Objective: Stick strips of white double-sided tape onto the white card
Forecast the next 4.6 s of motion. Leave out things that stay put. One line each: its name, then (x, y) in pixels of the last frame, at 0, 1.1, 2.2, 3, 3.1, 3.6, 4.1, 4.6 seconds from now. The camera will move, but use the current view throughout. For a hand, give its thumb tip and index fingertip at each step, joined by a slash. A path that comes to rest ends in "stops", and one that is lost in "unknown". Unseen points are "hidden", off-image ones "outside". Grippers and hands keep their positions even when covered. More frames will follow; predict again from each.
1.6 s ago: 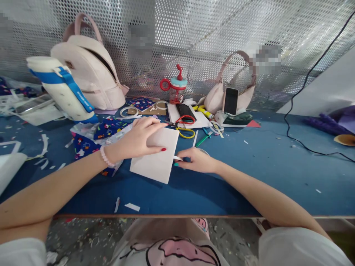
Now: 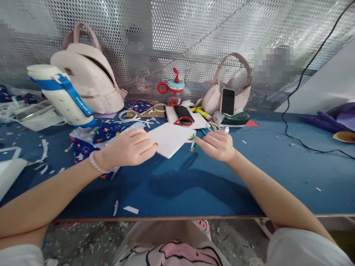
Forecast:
white card: (169, 139) (164, 159) stops
roll of white double-sided tape: (194, 143) (204, 164) hidden (210, 159) (213, 160) stops
left hand: (154, 147)/(153, 152) (166, 168)/(178, 163) (159, 151)/(157, 145) (157, 153)/(158, 149) (158, 154)/(158, 150) stops
right hand: (196, 144)/(192, 143) (189, 163)/(190, 166) (191, 157)/(191, 161) (181, 161)/(175, 152) (181, 160)/(178, 150) (182, 157)/(182, 148) (185, 153)/(187, 147) (185, 151)/(184, 146)

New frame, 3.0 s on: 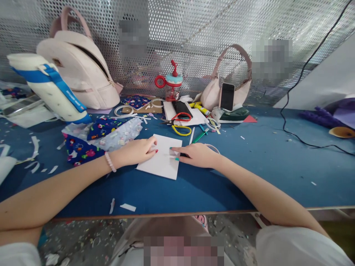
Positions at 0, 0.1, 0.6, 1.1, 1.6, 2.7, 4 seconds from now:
white card: (161, 156) (161, 156) (161, 156) (161, 156) (160, 157) (167, 161) (166, 161)
left hand: (155, 150)/(155, 146) (155, 151)/(155, 146) (155, 151)/(155, 148) (155, 151)/(155, 148) (155, 152)/(155, 149) (158, 156)/(160, 157) (163, 161)/(163, 163)
right hand: (179, 157)/(173, 148) (179, 156)/(176, 146) (180, 153)/(180, 144) (183, 149)/(185, 143) (183, 147)/(183, 142) (182, 150)/(182, 144) (175, 165)/(172, 158)

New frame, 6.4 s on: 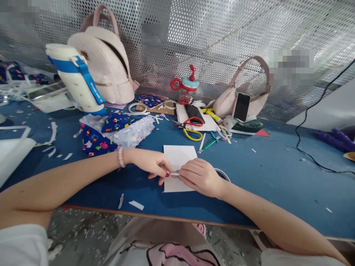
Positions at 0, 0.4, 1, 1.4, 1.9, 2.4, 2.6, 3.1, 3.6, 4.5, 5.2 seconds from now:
roll of white double-sided tape: (217, 183) (228, 175) stops
left hand: (166, 178)/(170, 186) (168, 166)/(169, 172) (164, 180)/(161, 173) (166, 173)/(172, 166) (166, 173)/(173, 168) (166, 175)/(172, 168) (167, 175)/(171, 168) (167, 174)/(170, 170) (163, 177)/(168, 176) (160, 174)/(163, 179) (160, 169)/(163, 175)
right hand: (180, 175)/(179, 174) (183, 169)/(181, 169) (186, 165)/(182, 168) (193, 166)/(187, 170) (211, 150)/(205, 152) (208, 147)/(202, 147) (205, 150)/(200, 149) (190, 165)/(187, 169) (183, 167)/(180, 171) (177, 166)/(174, 170) (178, 167)/(173, 169)

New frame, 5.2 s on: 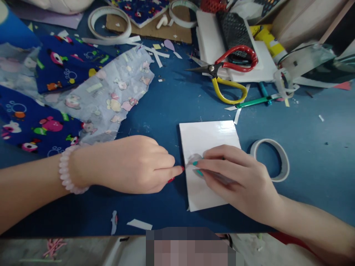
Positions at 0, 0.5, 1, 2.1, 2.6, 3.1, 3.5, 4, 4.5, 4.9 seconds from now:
roll of white double-sided tape: (270, 160) (270, 160) (270, 160) (270, 160) (259, 159) (264, 159) (264, 162) (266, 162) stops
left hand: (172, 175)/(176, 173) (172, 175)/(177, 173) (173, 176)/(178, 172) (172, 176)/(172, 174) (179, 175)/(178, 173) (184, 172)/(188, 171) (185, 173)/(187, 176) (169, 184)/(180, 184) (166, 187)/(177, 186) (183, 185)/(191, 180)
right hand: (205, 166)/(194, 168) (202, 166)/(194, 171) (203, 166)/(195, 171) (204, 166)/(194, 167) (237, 158)/(229, 155) (240, 159)/(241, 167) (228, 155)/(241, 169) (228, 152)/(230, 163) (230, 151)/(230, 164) (229, 152)/(234, 164)

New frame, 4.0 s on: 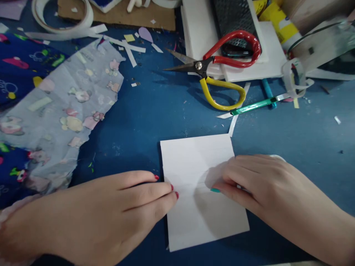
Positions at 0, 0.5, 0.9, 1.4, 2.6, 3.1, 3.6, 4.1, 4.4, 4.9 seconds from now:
white card: (202, 190) (202, 190) (202, 190) (204, 192) (188, 189) (188, 190) (188, 190) (188, 190) (188, 190) (182, 186)
roll of white double-sided tape: (266, 177) (269, 179) (273, 181) (289, 189) (319, 238) (288, 215) (285, 213) (299, 225) (315, 232) (315, 232)
left hand: (142, 225)/(161, 214) (141, 225)/(160, 215) (159, 227)/(174, 211) (202, 230)/(203, 206) (177, 211)/(191, 206) (179, 211)/(190, 206) (181, 213)/(196, 210) (193, 216)/(211, 205) (199, 216)/(212, 203) (176, 171)/(189, 134)
right hand: (218, 180)/(221, 187) (219, 178)/(222, 188) (219, 178)/(225, 189) (224, 180)/(233, 183) (239, 202)/(261, 227) (235, 187)/(247, 204) (236, 185)/(242, 198) (236, 182)/(248, 197) (238, 188)/(250, 201) (232, 191)/(234, 194)

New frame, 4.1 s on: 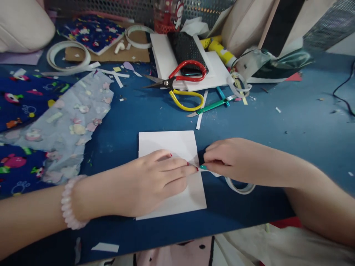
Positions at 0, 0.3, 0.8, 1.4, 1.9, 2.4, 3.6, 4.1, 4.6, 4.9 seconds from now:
white card: (169, 173) (169, 173) (165, 171) (161, 164) (166, 116) (142, 167) (142, 137) stops
roll of white double-sided tape: (240, 178) (244, 177) (244, 177) (244, 177) (234, 158) (213, 151) stops
green craft knife: (212, 106) (212, 106) (212, 106) (212, 106) (214, 106) (216, 106) (181, 123) (178, 123) (190, 106) hidden
left hand: (172, 188)/(187, 182) (176, 188)/(188, 180) (157, 158)/(164, 129) (141, 116)/(149, 108) (146, 144)/(156, 123) (114, 150)/(144, 167) (155, 157)/(169, 140) (155, 156)/(169, 137) stops
right hand: (205, 162)/(216, 172) (205, 165)/(215, 174) (202, 168)/(204, 170) (204, 159)/(202, 163) (203, 147)/(202, 142) (204, 132)/(195, 132) (197, 121)/(183, 126) (195, 119)/(179, 125) (185, 119)/(175, 127) (186, 117)/(174, 127)

